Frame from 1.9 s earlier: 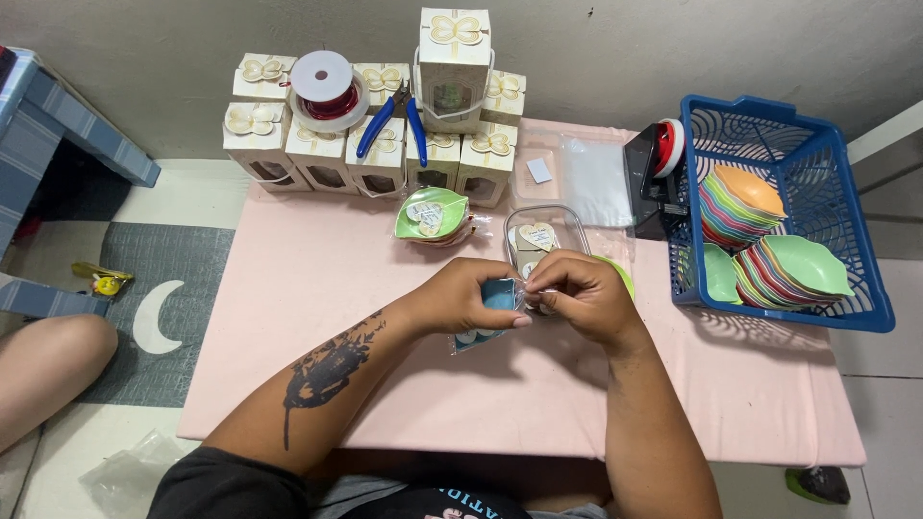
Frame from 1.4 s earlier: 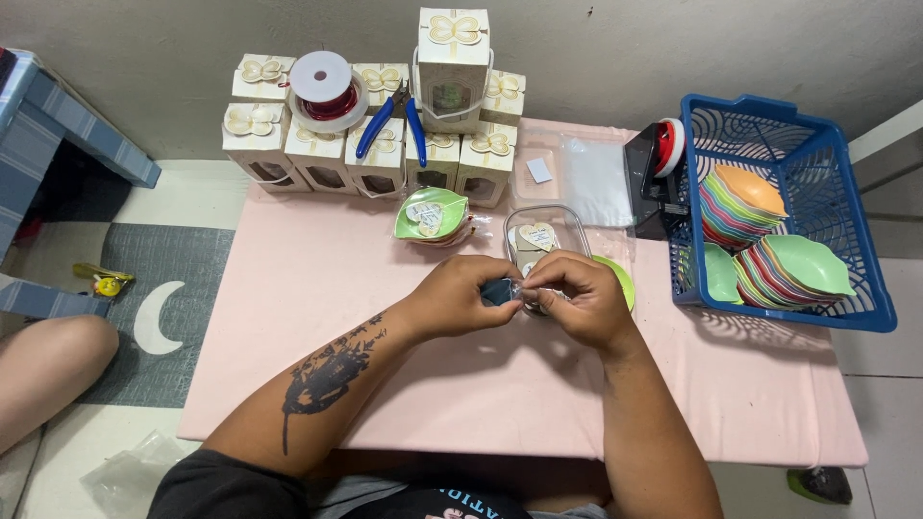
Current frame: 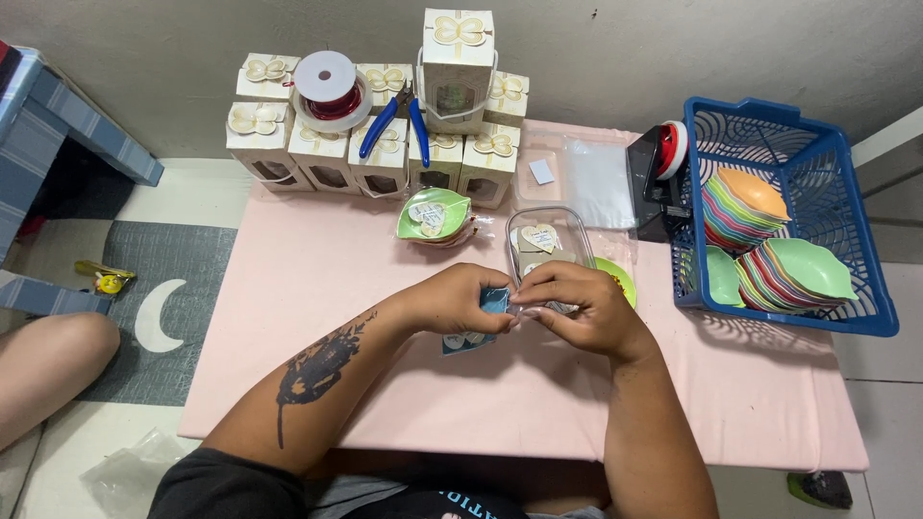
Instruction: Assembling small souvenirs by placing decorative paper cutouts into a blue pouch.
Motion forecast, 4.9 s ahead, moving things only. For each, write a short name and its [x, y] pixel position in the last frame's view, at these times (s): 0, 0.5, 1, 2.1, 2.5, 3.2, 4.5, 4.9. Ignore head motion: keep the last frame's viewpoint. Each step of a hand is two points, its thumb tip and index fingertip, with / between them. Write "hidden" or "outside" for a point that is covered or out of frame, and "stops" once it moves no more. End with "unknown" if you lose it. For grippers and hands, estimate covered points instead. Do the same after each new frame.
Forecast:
blue leaf-shaped dish with heart tags in a clear pouch: [477, 317] [482, 312] [491, 302] [500, 289] [504, 283] [507, 289] [513, 254] [507, 277]
left hand: [512, 323]/[509, 315] [518, 320]/[512, 305] [520, 317]/[518, 292] [515, 286]/[516, 273] [514, 275]/[535, 266] [527, 302]/[531, 267] [519, 268]/[517, 272] [524, 290]/[527, 256]
right hand: [525, 310]/[514, 299] [522, 304]/[514, 293] [521, 292]/[521, 292] [532, 278]/[529, 276] [537, 283]/[538, 283] [538, 280]/[542, 275] [547, 262]/[541, 258] [542, 272]/[536, 270]

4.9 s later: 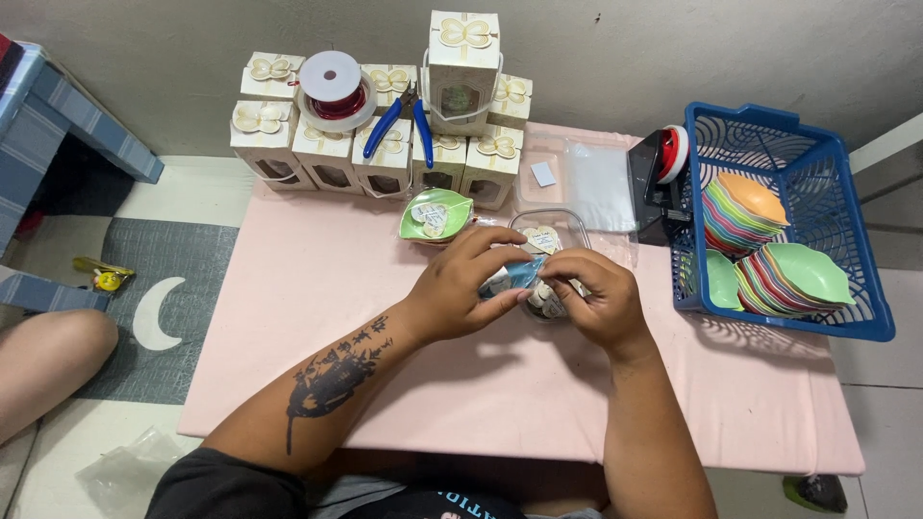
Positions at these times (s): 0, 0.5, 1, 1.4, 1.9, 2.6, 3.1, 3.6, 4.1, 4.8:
blue leaf-shaped dish with heart tags in a clear pouch: [509, 278] [489, 306] [492, 301] [499, 295] [497, 310] [484, 321] [484, 320] [494, 295] [493, 307] [500, 322]
left hand: [526, 291]/[530, 258] [522, 312]/[523, 283] [520, 304]/[518, 278] [521, 292]/[522, 279] [523, 291]/[529, 290] [522, 297]/[528, 296] [522, 301]/[522, 302] [514, 301]/[512, 291] [518, 302]/[520, 290] [530, 306]/[530, 308]
right hand: [545, 273]/[539, 271] [528, 291]/[522, 291] [528, 286]/[526, 283] [528, 278]/[527, 275] [534, 275]/[526, 280] [517, 306]/[513, 273] [522, 296]/[522, 292] [526, 290]/[525, 287] [529, 286]/[532, 304] [535, 276]/[548, 305]

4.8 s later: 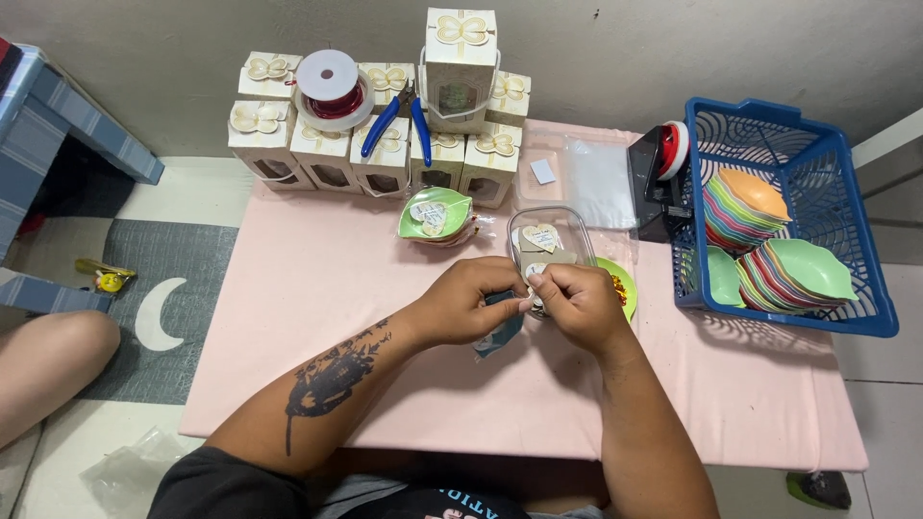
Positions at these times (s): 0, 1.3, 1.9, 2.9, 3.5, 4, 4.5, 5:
blue leaf-shaped dish with heart tags in a clear pouch: [499, 320] [487, 328] [487, 327] [488, 329] [488, 330] [487, 331] [486, 321] [482, 307]
red twist tie: hidden hidden hidden hidden hidden [621, 289] [535, 290] [517, 273]
left hand: [529, 304]/[530, 306] [519, 307]/[516, 311] [520, 306]/[517, 309] [519, 310]/[514, 312] [520, 311]/[516, 313] [521, 312]/[516, 314] [514, 288]/[512, 295] [507, 274]/[506, 281]
right hand: [534, 274]/[548, 303] [676, 364]/[681, 361] [631, 297]/[628, 286] [617, 293]/[615, 290] [618, 292]/[616, 286] [625, 292]/[628, 286] [542, 290]/[542, 285] [529, 273]/[527, 272]

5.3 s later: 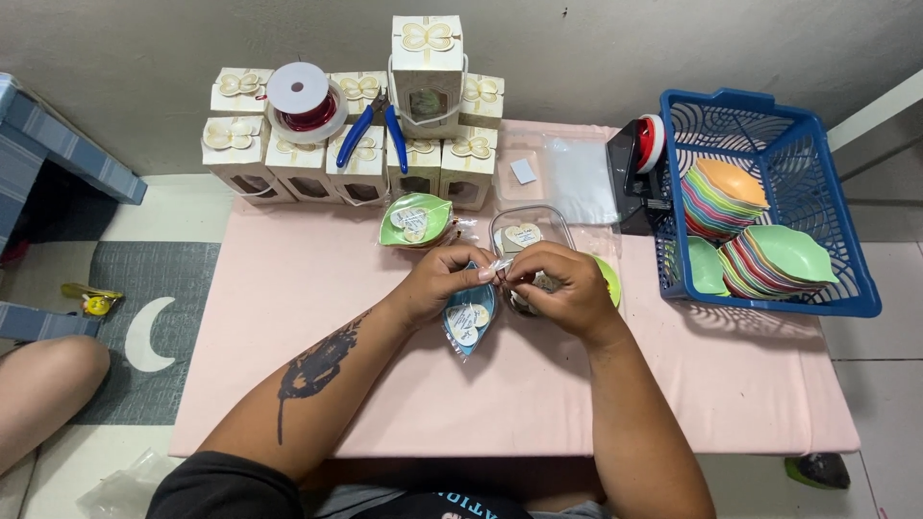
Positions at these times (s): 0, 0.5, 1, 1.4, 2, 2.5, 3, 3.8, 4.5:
blue leaf-shaped dish with heart tags in a clear pouch: [469, 314] [467, 316] [477, 306] [483, 302] [477, 324] [465, 340] [473, 322] [478, 311] [480, 316]
left hand: [491, 275]/[488, 279] [493, 279]/[488, 284] [494, 270]/[489, 274] [499, 269]/[496, 272] [503, 290]/[498, 296] [507, 320]/[500, 320] [508, 296]/[508, 294] [505, 275]/[504, 266] [502, 272]/[501, 268]
right hand: [508, 281]/[507, 278] [511, 289]/[510, 283] [514, 275]/[514, 266] [512, 265]/[509, 263] [514, 286]/[526, 257] [504, 314]/[495, 299] [509, 294]/[508, 285] [510, 285]/[510, 272] [507, 285]/[506, 265]

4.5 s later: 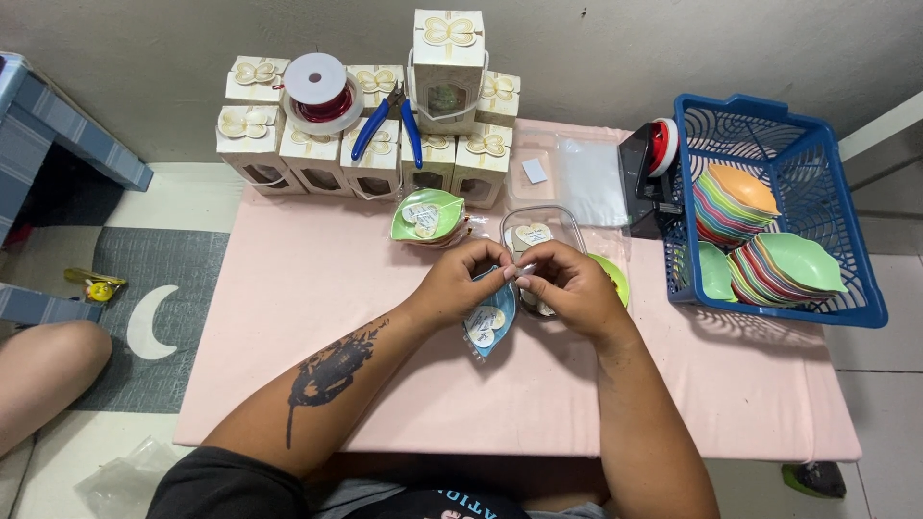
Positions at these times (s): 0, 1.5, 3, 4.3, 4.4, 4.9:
blue leaf-shaped dish with heart tags in a clear pouch: [489, 314] [493, 306] [500, 292] [496, 308] stops
right hand: [518, 284]/[516, 264] [521, 288]/[525, 274] [525, 263]/[528, 261] [525, 265]/[527, 250] [524, 269]/[529, 247] [523, 269]/[526, 254]

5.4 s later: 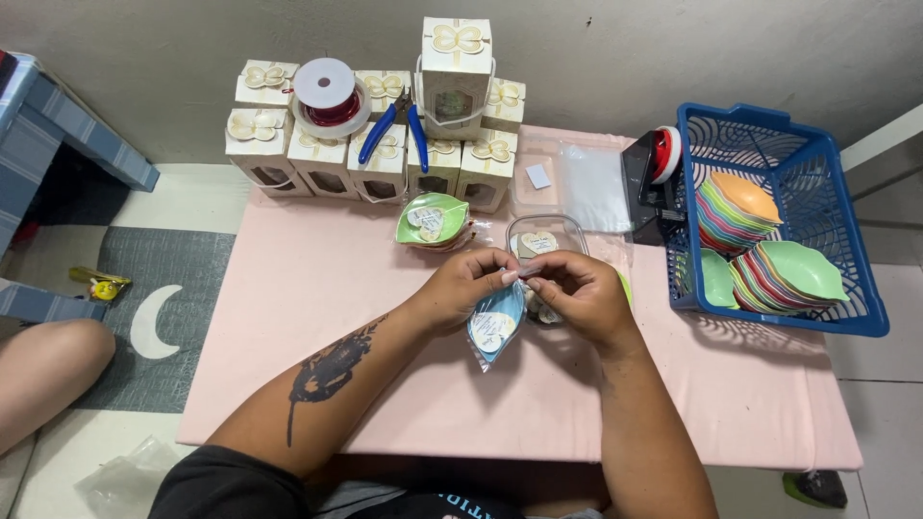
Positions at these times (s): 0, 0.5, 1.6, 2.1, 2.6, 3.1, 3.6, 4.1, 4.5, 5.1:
blue leaf-shaped dish with heart tags in a clear pouch: [495, 321] [493, 322] [491, 315] [497, 304] [503, 292] [497, 301] [497, 303] [499, 304] [499, 301] [506, 306]
left hand: [518, 278]/[519, 276] [519, 279]/[519, 276] [513, 275]/[515, 269] [513, 271]/[513, 272] [510, 268]/[514, 266] [511, 266]/[518, 255] [509, 266]/[517, 256] [510, 269]/[520, 259] [511, 268]/[519, 261] [511, 274]/[524, 275]
right hand: [530, 283]/[529, 263] [529, 285]/[531, 262] [527, 265]/[521, 265] [519, 271]/[519, 267] [520, 268]/[520, 268] [524, 264]/[523, 263] [522, 266]/[522, 264] [525, 268]/[525, 268] [525, 267]/[526, 268] [529, 274]/[525, 279]

